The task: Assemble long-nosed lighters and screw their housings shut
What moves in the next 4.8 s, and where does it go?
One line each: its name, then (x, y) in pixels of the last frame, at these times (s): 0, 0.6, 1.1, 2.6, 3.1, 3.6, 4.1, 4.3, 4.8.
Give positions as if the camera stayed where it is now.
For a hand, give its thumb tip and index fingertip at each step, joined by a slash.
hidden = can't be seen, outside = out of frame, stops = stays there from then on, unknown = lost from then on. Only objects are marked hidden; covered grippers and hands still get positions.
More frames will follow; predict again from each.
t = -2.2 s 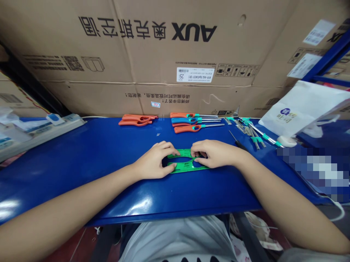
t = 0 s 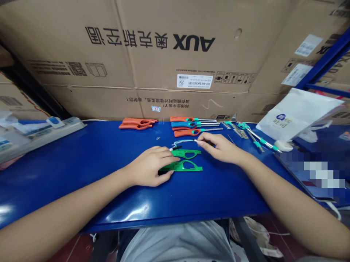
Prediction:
metal nozzle tube with wired igniter: (197, 141) (194, 151) (193, 151) (196, 160) (198, 161) (199, 165) stops
left hand: (173, 171)/(181, 162) (175, 157)/(178, 151) (176, 160)/(180, 155) (181, 160)/(183, 155) (181, 163)/(183, 159) (180, 166)/(184, 161) stops
right hand: (198, 143)/(200, 146) (195, 150)/(199, 157) (194, 154)/(196, 157) (200, 161)/(200, 163) (200, 162)/(203, 164) (203, 165)/(205, 167) (205, 168)/(208, 169) stops

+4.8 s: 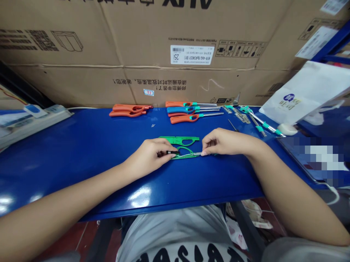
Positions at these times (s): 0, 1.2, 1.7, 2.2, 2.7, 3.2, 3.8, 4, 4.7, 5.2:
metal nozzle tube with wired igniter: (199, 154) (193, 156) (189, 154) (190, 156) (187, 156) (189, 155) (190, 156) (190, 155) (190, 155) (227, 151)
left hand: (175, 154)/(181, 152) (171, 162)/(177, 156) (175, 164)/(173, 163) (176, 153)/(172, 157) (176, 149)/(169, 156) (175, 150)/(174, 153) (172, 154)/(179, 154) (172, 155)/(179, 154) stops
right hand: (201, 156)/(207, 156) (194, 157)/(197, 156) (190, 158)/(185, 156) (190, 163)/(188, 161) (187, 153)/(183, 158) (187, 161)/(184, 157) (188, 161)/(185, 157) (188, 160)/(185, 156) (185, 159)/(182, 154) (181, 154)/(180, 154)

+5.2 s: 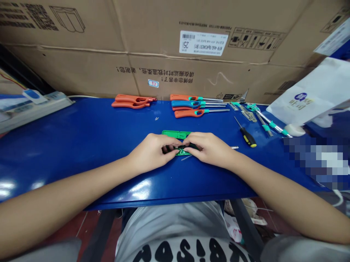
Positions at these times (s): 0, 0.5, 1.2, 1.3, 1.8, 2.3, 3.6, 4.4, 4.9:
metal nozzle tube with wired igniter: (234, 148) (236, 146) (237, 146) (237, 147) (238, 146) (239, 147) hidden (197, 157) (197, 155)
left hand: (178, 150)/(184, 146) (178, 157)/(183, 146) (179, 158)/(182, 148) (179, 158)/(182, 149) (180, 158)/(183, 153) (177, 155)/(183, 153) (178, 159)/(188, 157) (176, 161)/(187, 161) (176, 161)/(187, 160)
right hand: (185, 149)/(184, 149) (188, 148)/(182, 150) (189, 150)/(184, 153) (190, 150)/(185, 153) (190, 148)/(187, 149) (190, 147)/(188, 148) (190, 156)/(185, 149) (200, 157)/(202, 160) (199, 155)/(197, 156)

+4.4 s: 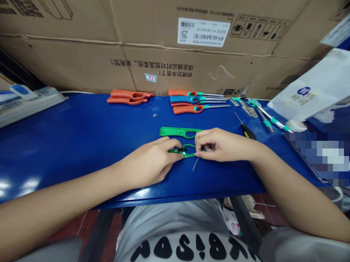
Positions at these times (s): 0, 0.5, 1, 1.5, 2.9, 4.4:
metal nozzle tube with wired igniter: (196, 154) (197, 153) (194, 154) (197, 154) (221, 149) (207, 152)
left hand: (174, 159)/(186, 159) (175, 159)/(187, 158) (177, 159)/(187, 158) (179, 158)/(184, 158) (175, 157)/(185, 154) (179, 153)/(183, 148)
right hand: (199, 154)/(202, 158) (199, 152)/(197, 153) (194, 150)/(192, 149) (192, 147)/(192, 151) (248, 101)/(249, 102) (198, 147)/(199, 148)

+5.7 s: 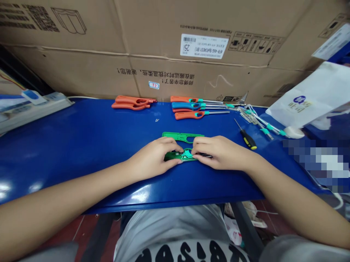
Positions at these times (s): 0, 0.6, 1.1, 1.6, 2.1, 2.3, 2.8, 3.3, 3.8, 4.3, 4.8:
left hand: (182, 160)/(185, 154) (180, 160)/(184, 155) (180, 160)/(183, 155) (180, 161)/(188, 152) (180, 161)/(188, 153) (180, 162)/(188, 155) (180, 162)/(192, 155) (185, 160)/(187, 158) (184, 157)/(188, 155) (182, 154)/(185, 147) (175, 159)/(182, 153)
right hand: (196, 157)/(195, 158) (194, 159)/(195, 160) (195, 158)/(198, 161) (196, 158)/(199, 161) (194, 158)/(198, 160) (195, 159)/(198, 162) (191, 161)/(189, 150) (192, 161)/(187, 154) (192, 160)/(188, 155) (192, 157)/(182, 146) (194, 160)/(188, 157)

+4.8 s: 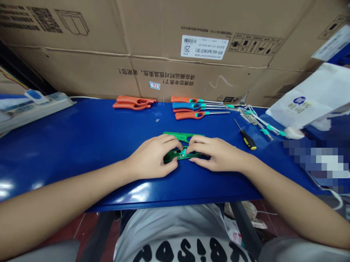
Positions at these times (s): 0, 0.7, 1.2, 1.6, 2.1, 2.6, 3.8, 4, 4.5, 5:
metal nozzle tube with wired igniter: hidden (235, 150) hidden hidden hidden hidden (213, 151) (217, 150) (218, 152) hidden
small clear gas tank: hidden hidden hidden hidden hidden hidden hidden hidden (244, 113) (181, 138)
left hand: (176, 158)/(182, 153) (180, 160)/(184, 158) (181, 160)/(184, 158) (181, 159)/(184, 159) (180, 159)/(185, 159) (180, 158)/(184, 158) (181, 158)/(185, 156) (181, 157)/(184, 156) (183, 161)/(187, 155) (185, 145)/(188, 136)
right hand: (194, 160)/(188, 156) (190, 160)/(187, 158) (193, 154)/(194, 154) (193, 153)/(194, 150) (201, 156)/(192, 154) (204, 156)/(195, 155) (209, 136)/(203, 134) (235, 117)/(232, 112) (241, 118)/(241, 120) (182, 143)/(180, 143)

